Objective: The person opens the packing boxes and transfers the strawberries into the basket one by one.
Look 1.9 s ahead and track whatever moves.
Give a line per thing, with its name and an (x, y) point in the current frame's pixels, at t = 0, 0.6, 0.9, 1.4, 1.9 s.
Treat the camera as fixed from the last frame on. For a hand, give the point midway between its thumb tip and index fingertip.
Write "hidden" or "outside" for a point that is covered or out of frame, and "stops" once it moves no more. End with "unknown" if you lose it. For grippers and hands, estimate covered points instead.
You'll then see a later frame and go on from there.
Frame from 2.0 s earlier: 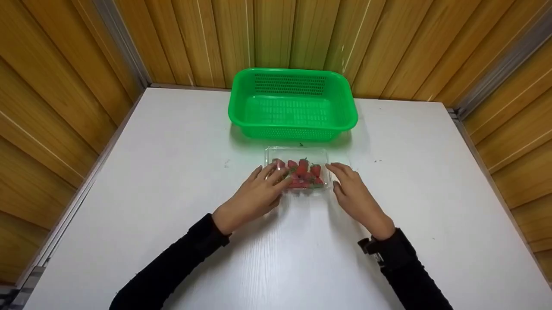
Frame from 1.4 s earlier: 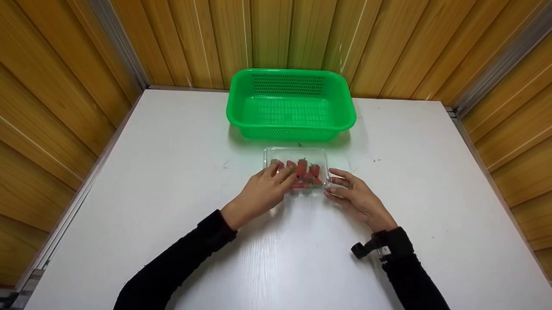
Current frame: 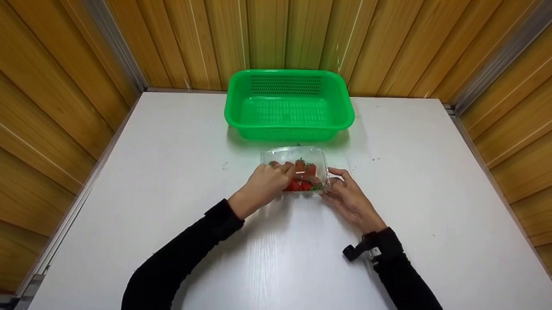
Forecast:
clear plastic clamshell box: (295, 171) (292, 176) (293, 179) (284, 175) (282, 176)
left hand: (290, 173) (290, 145) (272, 145) (239, 174) (230, 151)
right hand: (333, 181) (331, 188) (339, 171) (343, 157) (337, 159)

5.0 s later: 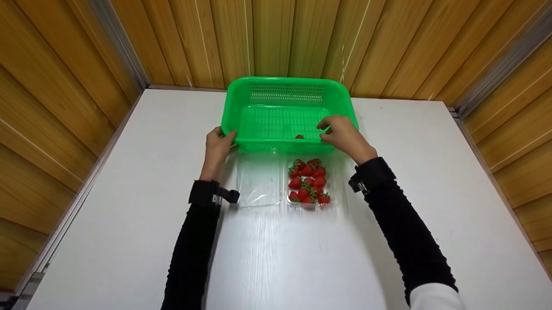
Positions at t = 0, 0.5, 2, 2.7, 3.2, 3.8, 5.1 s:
red strawberry: (320, 182) (320, 182) (315, 180) (319, 127) (315, 131) (318, 131) hidden
right hand: (324, 135) (313, 158) (319, 180) (321, 134) (319, 135) (321, 134) (318, 195)

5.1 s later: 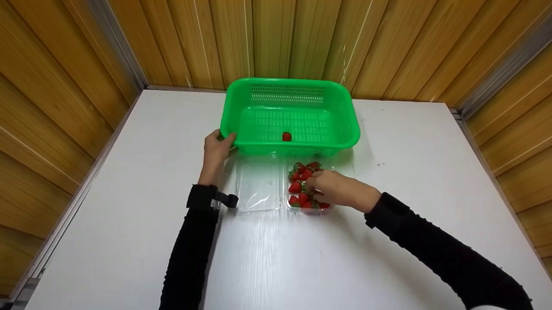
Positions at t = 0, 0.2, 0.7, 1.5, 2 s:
red strawberry: (315, 197) (315, 197) (314, 197) (318, 154) hidden
right hand: (319, 199) (322, 202) (322, 200) (318, 164) unknown

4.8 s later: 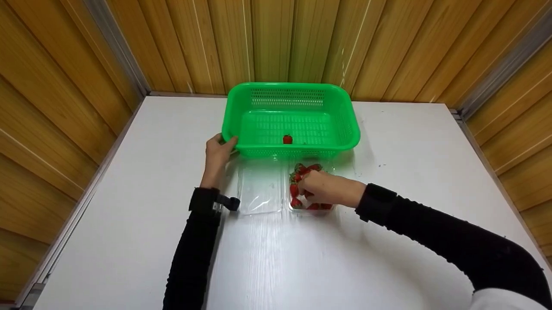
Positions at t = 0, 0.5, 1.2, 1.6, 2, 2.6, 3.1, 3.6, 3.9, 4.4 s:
red strawberry: (307, 193) (321, 140) (332, 133) (332, 134) (334, 143) stops
right hand: (312, 202) (322, 149) (333, 137) (333, 138) (333, 139) (327, 148) (319, 209) (317, 215) (320, 212) (321, 206)

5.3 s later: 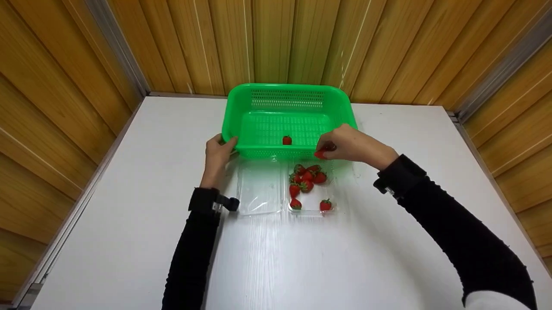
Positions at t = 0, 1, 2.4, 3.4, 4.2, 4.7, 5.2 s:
red strawberry: (321, 153) (329, 138) (335, 142) stops
red strawberry: (325, 205) (325, 205) (325, 205) (324, 206) (321, 204) (319, 182) (319, 150)
right hand: (325, 159) (330, 143) (320, 201) (333, 209) (329, 209) (326, 188) (323, 155)

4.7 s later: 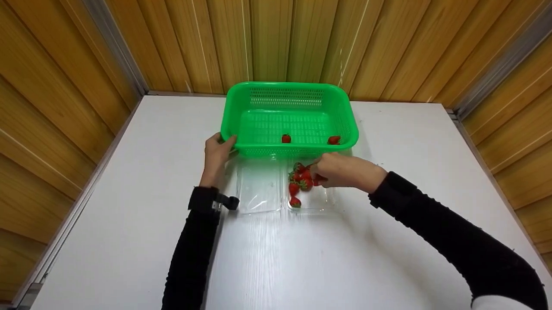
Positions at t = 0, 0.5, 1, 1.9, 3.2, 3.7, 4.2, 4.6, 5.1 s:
red strawberry: (318, 180) (318, 148) (324, 134) (329, 136) hidden hidden hidden hidden hidden
red strawberry: (295, 202) (295, 202) (295, 202) (295, 202) (295, 202) (294, 200) (294, 199) (296, 196) (302, 176)
right hand: (325, 186) (323, 153) (327, 140) (333, 140) (303, 201) (299, 206) (299, 205) (302, 203) (309, 181)

